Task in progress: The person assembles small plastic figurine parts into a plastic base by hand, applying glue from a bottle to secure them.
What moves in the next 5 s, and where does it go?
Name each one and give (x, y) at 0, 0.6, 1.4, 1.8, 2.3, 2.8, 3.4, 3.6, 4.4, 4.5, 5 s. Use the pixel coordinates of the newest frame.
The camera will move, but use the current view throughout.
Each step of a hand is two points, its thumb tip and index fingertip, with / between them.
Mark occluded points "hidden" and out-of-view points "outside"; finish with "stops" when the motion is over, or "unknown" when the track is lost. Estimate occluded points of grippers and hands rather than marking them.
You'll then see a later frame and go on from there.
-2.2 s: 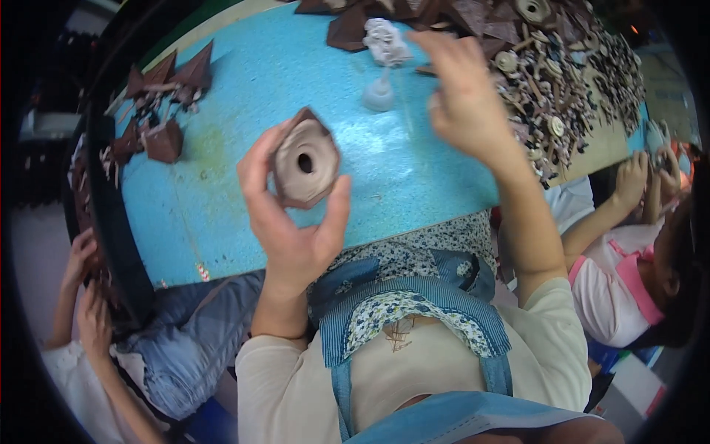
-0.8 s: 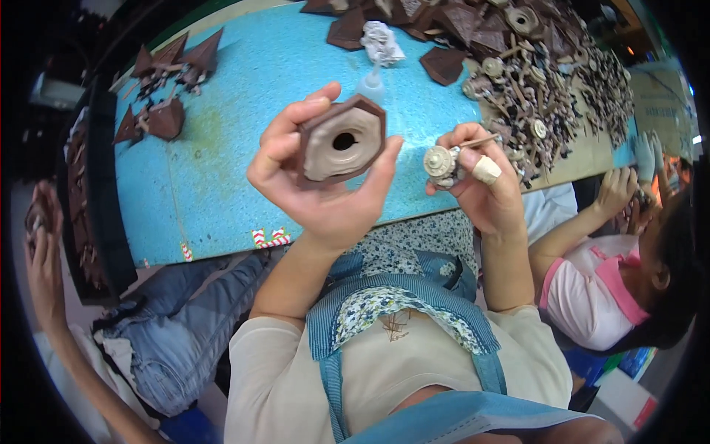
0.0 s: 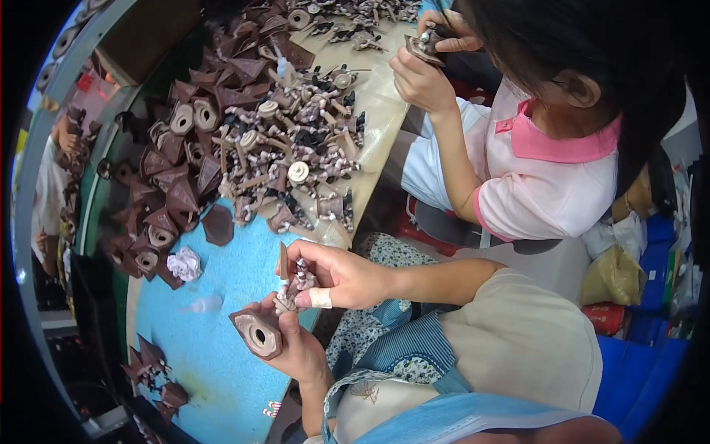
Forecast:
brown pyramid-shaped plastic base: (257, 332) (256, 311) (269, 339) (265, 336) (264, 330) (286, 319) (313, 328) (312, 328) (300, 308) (293, 311) (206, 392)
small plastic figurine: (295, 285) (298, 276) (313, 299) (286, 306) (263, 311) (268, 343) (292, 351) (292, 351) (279, 323) (274, 324) (181, 398)
left hand: (285, 314)/(249, 301) (283, 293)/(261, 282) (300, 320)/(257, 308) (282, 327)/(256, 319) (292, 339)/(248, 327) (311, 320)/(256, 316) (328, 327)/(283, 324) (331, 328)/(290, 321) (320, 308)/(275, 309) (309, 310)/(267, 315) (209, 410)/(204, 371)
right hand: (298, 307)/(281, 279) (309, 289)/(296, 263) (308, 276)/(298, 290) (296, 324)/(266, 287) (279, 317)/(263, 291) (289, 340)/(260, 331) (312, 350)/(297, 348) (310, 348)/(297, 344) (279, 317)/(280, 307) (275, 320)/(274, 309) (238, 322)/(210, 299)

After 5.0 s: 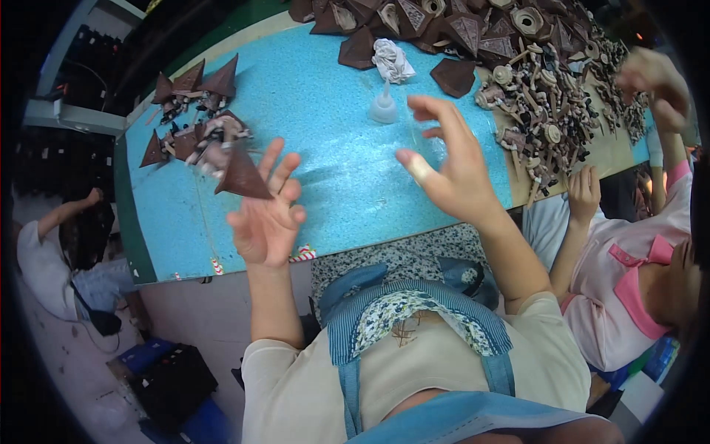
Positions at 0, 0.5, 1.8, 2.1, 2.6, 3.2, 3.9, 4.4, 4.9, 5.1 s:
translucent glue bottle: (384, 107) (432, 135) (456, 235) (461, 237) (473, 225) (403, 108) stops
brown pyramid-shaped plastic base: (357, 50) (355, 42) (400, 224) (403, 224) (403, 223) (344, 191) (386, 184) (381, 209) (396, 206) (416, 200)
small plastic figurine: (489, 95) (489, 95) (489, 95) (489, 95) (489, 95) (489, 95) (495, 103) (440, 201) (467, 192) (489, 186)
left hand: (249, 202)/(287, 156) (361, 64)/(356, 28) (431, 266)/(410, 195) (434, 267)/(415, 197) (437, 263)/(415, 198) (371, 221)/(304, 160) (427, 214)/(357, 158) (430, 229)/(385, 172) (440, 225)/(406, 186) (453, 233)/(415, 174)
right hand: (407, 157)/(413, 112) (425, 147)/(426, 122) (465, 245)/(463, 221) (466, 247)/(469, 222) (473, 237)/(485, 207) (417, 122)/(409, 92) (483, 115)/(496, 86) (434, 226)/(451, 164) (462, 205)/(457, 174) (486, 194)/(480, 160)

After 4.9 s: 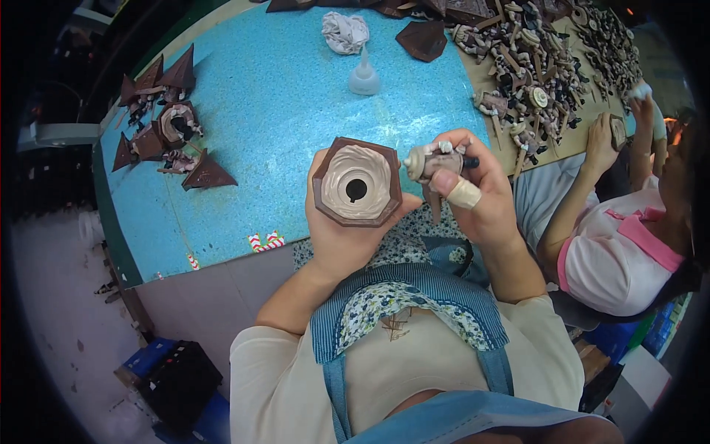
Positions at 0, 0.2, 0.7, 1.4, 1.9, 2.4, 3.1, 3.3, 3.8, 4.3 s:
translucent glue bottle: (364, 78) (364, 78) (364, 78) (364, 78) (364, 78) (364, 78) (364, 78) (364, 86) (435, 123) (493, 151)
brown pyramid-shaped plastic base: (356, 184) (378, 176) (407, 180) (419, 192) (424, 193) (423, 196) (192, 127) (213, 108) (171, 128) (171, 128)
small plastic figurine: (439, 163) (464, 155) (433, 184) (444, 194) (447, 195) (450, 196) (148, 136) (183, 129) (160, 151) (160, 151)
brown pyramid-shaped plastic base: hidden hidden hidden hidden hidden hidden outside outside outside (381, 155)
left hand: (413, 203)/(371, 161) (428, 211)/(382, 147) (451, 204)/(403, 146) (442, 193)/(423, 160) (450, 197)/(428, 164) (443, 234)/(434, 170) (202, 189)/(261, 93) (253, 119)/(253, 89) outside (401, 187)/(372, 121)
right hand: (436, 178)/(429, 144) (462, 164)/(455, 126) (433, 193)/(433, 176) (437, 212)/(432, 203) (437, 229)/(439, 217) (472, 209)/(439, 182) (365, 112)/(372, 53) (363, 108)/(360, 65) (424, 134)/(431, 94) (483, 170)/(493, 131)

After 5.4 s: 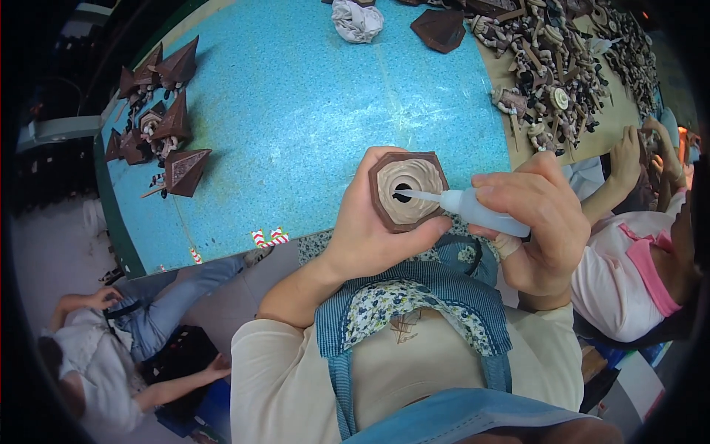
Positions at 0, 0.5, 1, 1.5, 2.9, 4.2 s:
translucent glue bottle: (486, 211) (504, 143) (400, 71) (400, 71) (400, 71) (409, 73)
brown pyramid-shaped plastic base: (407, 191) (375, 173) (332, 168) (381, 192) (425, 206) hidden
small plastic figurine: (510, 102) (510, 102) (502, 108) (495, 114) (448, 215) hidden
left hand: (445, 229)/(414, 159) (410, 200)/(363, 138) (371, 180)/(277, 140) (440, 212)/(354, 150) (457, 219)/(437, 175) (303, 155)/(335, 86)
right hand: (493, 223)/(488, 192) (495, 160)/(504, 114) (456, 90)/(464, 57) (495, 126)/(516, 103) (447, 235)/(453, 209) (413, 92)/(415, 58)

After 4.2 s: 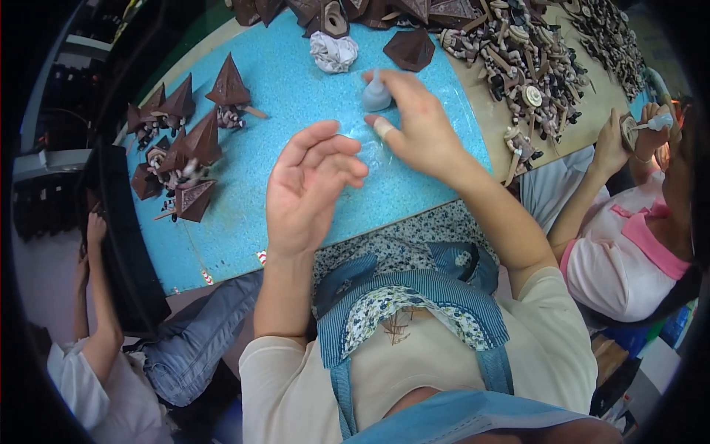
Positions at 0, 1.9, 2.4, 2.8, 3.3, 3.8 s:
translucent glue bottle: (376, 94) (436, 204) (407, 108) (401, 111) stops
brown pyramid-shaped plastic base: hidden (369, 202) (347, 190) (359, 189) (335, 191) (324, 188)
small plastic figurine: (519, 147) (519, 147) (519, 147) (519, 147) (456, 151) (449, 153)
left hand: (284, 179)/(310, 116) (412, 228)/(370, 173) (383, 221)/(330, 153) (400, 195)/(334, 173) (397, 190)/(305, 185) (403, 182)/(282, 190)
right hand: (385, 111)/(381, 80) (441, 214)/(444, 182) (409, 128)/(411, 91) (520, 150)/(548, 143) (455, 165)/(474, 124) (449, 170)/(454, 135)

